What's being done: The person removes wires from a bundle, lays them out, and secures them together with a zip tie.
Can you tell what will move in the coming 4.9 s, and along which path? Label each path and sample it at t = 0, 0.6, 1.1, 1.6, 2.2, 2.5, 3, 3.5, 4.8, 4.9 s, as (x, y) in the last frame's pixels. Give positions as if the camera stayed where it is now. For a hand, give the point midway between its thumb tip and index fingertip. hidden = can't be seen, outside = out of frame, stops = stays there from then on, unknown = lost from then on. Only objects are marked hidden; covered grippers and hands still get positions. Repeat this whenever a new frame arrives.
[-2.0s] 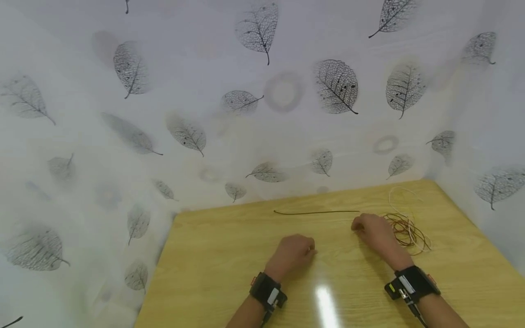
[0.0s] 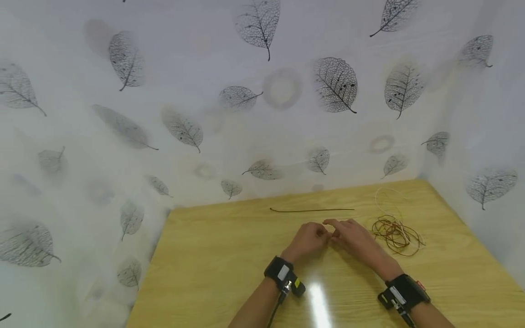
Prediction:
olive green wire: (371, 231) (335, 236) (332, 231) (318, 232) (300, 233) (298, 230) (291, 230) (284, 229) (279, 224) (279, 224)
left hand: (331, 237) (307, 235) (274, 234) (245, 240) (224, 242) (221, 242) (212, 241) (200, 242) (180, 242) (178, 240)
right hand: (327, 232) (344, 239) (363, 232) (366, 231) (365, 228) (365, 224) (365, 222) (363, 220) (375, 211) (377, 208)

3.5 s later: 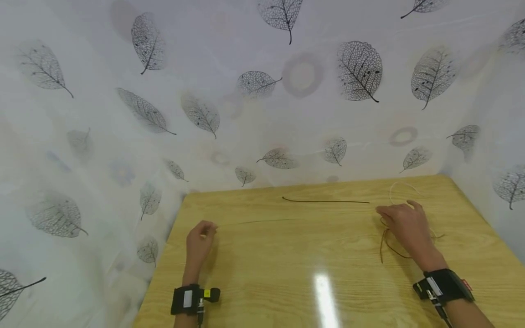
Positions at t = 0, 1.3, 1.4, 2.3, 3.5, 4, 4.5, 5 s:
olive green wire: (297, 219) (292, 214) (292, 214) (288, 215) (299, 258) (291, 271) stops
left hand: (215, 227) (196, 225) (194, 223) (181, 225) (190, 257) (198, 257) (203, 256) (202, 254)
right hand: (379, 214) (393, 205) (395, 203) (402, 201) (429, 259) (411, 268) (405, 267) (408, 258)

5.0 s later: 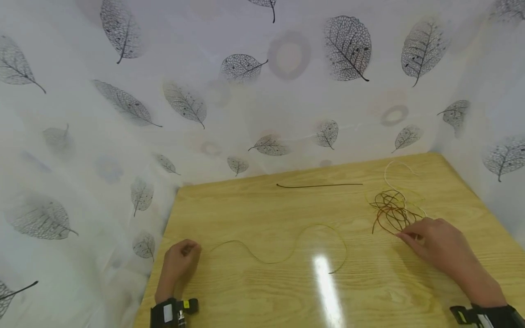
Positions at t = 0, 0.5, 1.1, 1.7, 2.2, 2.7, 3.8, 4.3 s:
white wire: (388, 183) (388, 183) (388, 184) (378, 199) (365, 203) (349, 213) (323, 200) (318, 201)
left hand: (198, 247) (207, 231) (238, 221) (253, 216) (272, 213) (313, 208) (260, 211) (247, 218)
right hand: (400, 238) (400, 199) (378, 179) (368, 186) (347, 193) (331, 209) (387, 192) (386, 186)

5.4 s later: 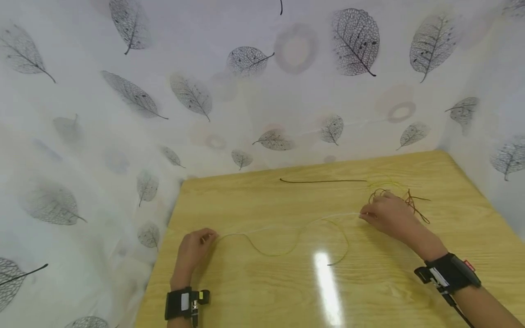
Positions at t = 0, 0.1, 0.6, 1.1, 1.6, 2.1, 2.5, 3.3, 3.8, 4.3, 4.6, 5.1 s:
white wire: (291, 222) (289, 225) (284, 231) (285, 231) (294, 231) stops
yellow wire: hidden hidden hidden hidden hidden hidden hidden (375, 193) (371, 194) (343, 206) (341, 199) (323, 193)
left hand: (217, 237) (217, 237) (220, 238) (222, 239) (228, 229) (270, 215) (299, 212) (327, 213) (333, 214) (317, 202) (299, 198) (262, 194)
right hand: (362, 218) (358, 222) (348, 230) (348, 230) (376, 202) (368, 209) (362, 211) (350, 213) (337, 212) (352, 212) (368, 203) (384, 195)

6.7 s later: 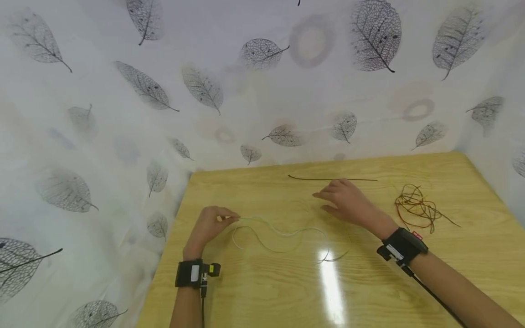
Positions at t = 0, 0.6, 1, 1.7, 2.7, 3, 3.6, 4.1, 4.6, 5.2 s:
yellow wire: (297, 231) (302, 240) (308, 241) stops
yellow wire: hidden hidden hidden (413, 176) (393, 187) (379, 199) (349, 193) (326, 188) (311, 191) (293, 205)
left hand: (238, 220) (240, 224) (242, 223) (279, 211) (332, 206) (346, 204) (300, 195) (267, 197) (238, 204) (213, 212)
right hand: (319, 203) (333, 211) (359, 204) (401, 197) (367, 196) (353, 201) (373, 195) (381, 185) (384, 184) (373, 187)

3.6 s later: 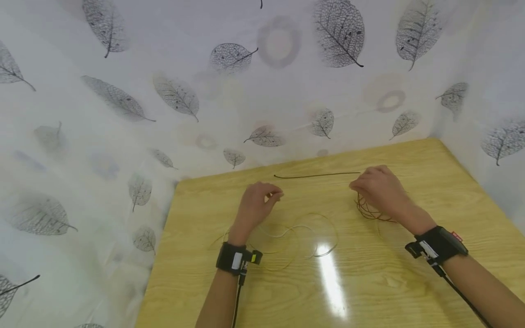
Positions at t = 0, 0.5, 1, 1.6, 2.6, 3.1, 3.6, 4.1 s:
yellow wire: (330, 189) (307, 185) (294, 190) (277, 204) (285, 220) stops
left hand: (282, 194) (250, 200) (222, 209) (198, 219) (217, 233) (220, 229) (222, 220) (220, 214)
right hand: (352, 188) (359, 177) (362, 177) (352, 180) (350, 222) (344, 233) (364, 200) (377, 189)

